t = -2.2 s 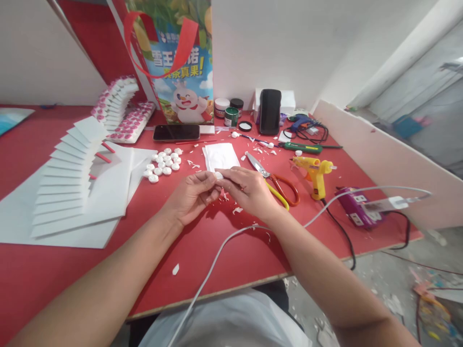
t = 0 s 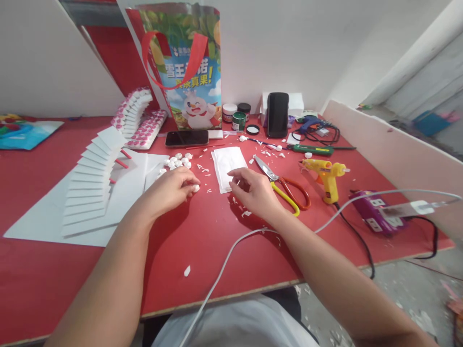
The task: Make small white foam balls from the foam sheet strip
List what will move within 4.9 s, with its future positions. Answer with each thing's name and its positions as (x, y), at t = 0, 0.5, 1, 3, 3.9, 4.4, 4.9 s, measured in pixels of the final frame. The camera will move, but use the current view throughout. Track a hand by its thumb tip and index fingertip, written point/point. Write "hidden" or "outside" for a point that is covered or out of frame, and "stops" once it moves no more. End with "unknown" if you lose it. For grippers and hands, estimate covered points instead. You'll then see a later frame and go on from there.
small white ball: (196, 188) (195, 186) (171, 180) stops
thin white sheet: (230, 167) (230, 167) (230, 167) (239, 166) (240, 187) (243, 190) (244, 195)
left hand: (200, 188)/(202, 188) (199, 187)/(199, 189) (168, 186)/(175, 178) (211, 159)/(214, 154) (225, 174)/(224, 177) (220, 178)/(227, 177) (222, 180)/(232, 179)
right hand: (233, 183)/(227, 177) (234, 183)/(227, 178) (235, 182)/(227, 178) (266, 156)/(263, 161) (236, 184)/(246, 175) (244, 175)/(245, 171) (230, 178)/(238, 182)

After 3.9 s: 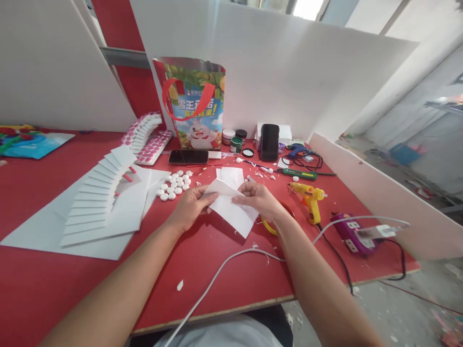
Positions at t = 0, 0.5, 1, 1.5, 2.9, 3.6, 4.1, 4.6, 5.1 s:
thin white sheet: (233, 205) (235, 207) (236, 212) (235, 206) (231, 207) (231, 213) (226, 200) (232, 212) (232, 215)
left hand: (221, 193)/(219, 195) (216, 196)/(222, 195) (218, 198)/(226, 197) (222, 193)/(223, 191) (212, 186)/(219, 183) (220, 190)/(222, 195) (208, 181)/(211, 187) (214, 187)/(223, 189) (216, 188)/(224, 189)
right hand: (230, 202)/(239, 194) (237, 195)/(238, 190) (225, 196)/(232, 200) (226, 190)/(234, 199) (234, 193)/(223, 191) (232, 202)/(216, 198) (233, 199)/(222, 197) (225, 191)/(224, 202) (221, 199)/(228, 208)

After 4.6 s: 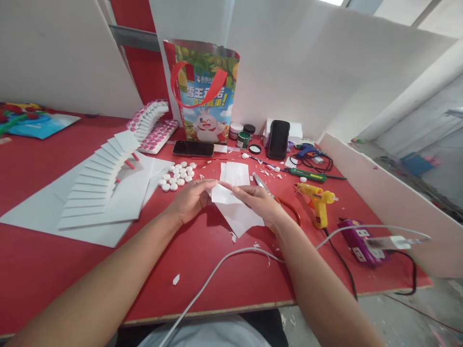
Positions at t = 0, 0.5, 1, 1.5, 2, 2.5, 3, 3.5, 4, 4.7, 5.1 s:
thin white sheet: (236, 209) (235, 211) (237, 210) (229, 214) (235, 210) (236, 206) (238, 203) (238, 211) (229, 199) (235, 205) (229, 202)
left hand: (218, 181)/(227, 184) (220, 182)/(228, 185) (221, 187)/(229, 184) (225, 185)/(227, 186) (215, 188)/(221, 188) (228, 193)/(225, 180) (222, 191)/(223, 191) (215, 191)/(215, 193) (222, 193)/(227, 190) (228, 197)/(229, 206) (228, 195)/(226, 207)
right hand: (230, 186)/(228, 198) (226, 194)/(232, 205) (231, 191)/(235, 201) (226, 204)/(224, 192) (238, 197)/(226, 194) (228, 197)/(234, 196) (233, 199)/(239, 194) (258, 171)/(255, 179) (226, 197)/(236, 208) (227, 198)/(234, 207) (231, 201)/(232, 209)

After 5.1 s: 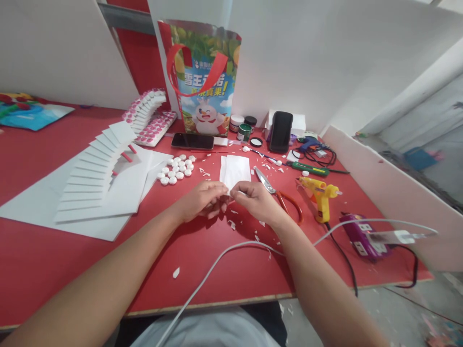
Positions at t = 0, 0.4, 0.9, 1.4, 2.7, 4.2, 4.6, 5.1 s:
thin white sheet: (230, 196) (229, 197) (233, 198) (226, 192) (223, 189) (245, 214) (244, 213) (240, 208)
left hand: (229, 189)/(227, 201) (230, 197)/(224, 208) (231, 200)/(223, 209) (225, 187)/(227, 207) (221, 184)/(226, 201) (232, 188)/(238, 192) (230, 190)/(239, 186) (228, 184)/(232, 186)
right hand: (232, 195)/(233, 203) (233, 197)/(233, 204) (231, 196)/(236, 202) (233, 193)/(235, 201) (231, 191)/(229, 199) (230, 187)/(235, 191) (230, 187)/(233, 192) (238, 172)/(237, 186)

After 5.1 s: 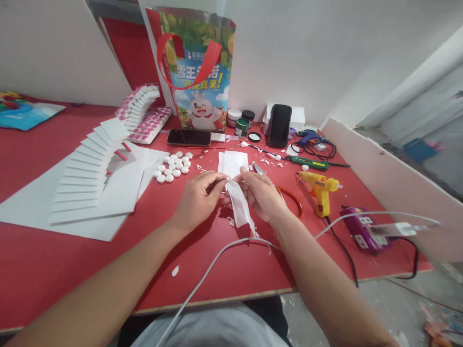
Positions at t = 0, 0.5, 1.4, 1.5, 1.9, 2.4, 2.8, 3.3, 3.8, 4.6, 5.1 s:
right hand: (236, 168)/(235, 182) (230, 178)/(230, 181) (231, 183)/(234, 185) (231, 183)/(234, 186) (227, 184)/(233, 186) (227, 184)/(229, 190) (233, 184)/(231, 190) (228, 183)/(232, 186) (231, 182)/(233, 189) (227, 183)/(231, 184) (231, 183)/(232, 188)

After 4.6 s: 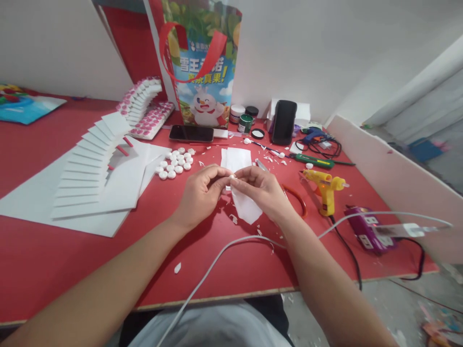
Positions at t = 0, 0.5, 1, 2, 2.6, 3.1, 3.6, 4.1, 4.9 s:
thin white sheet: (245, 202) (245, 208) (248, 204) (254, 200) (255, 203) (241, 201) stops
left hand: (230, 177)/(232, 181) (231, 178)/(232, 180) (228, 181)/(242, 177) (230, 176)/(233, 178) (232, 180)/(236, 183) (231, 176)/(232, 177) (233, 179)/(241, 178) (236, 178)/(238, 181) (231, 176)/(234, 179)
right hand: (230, 180)/(234, 181) (234, 180)/(235, 185) (235, 177)/(238, 183) (252, 162)/(245, 181) (238, 179)/(236, 185) (231, 178)/(237, 187) (236, 177)/(237, 185) (233, 179)/(236, 188) (240, 174)/(229, 178)

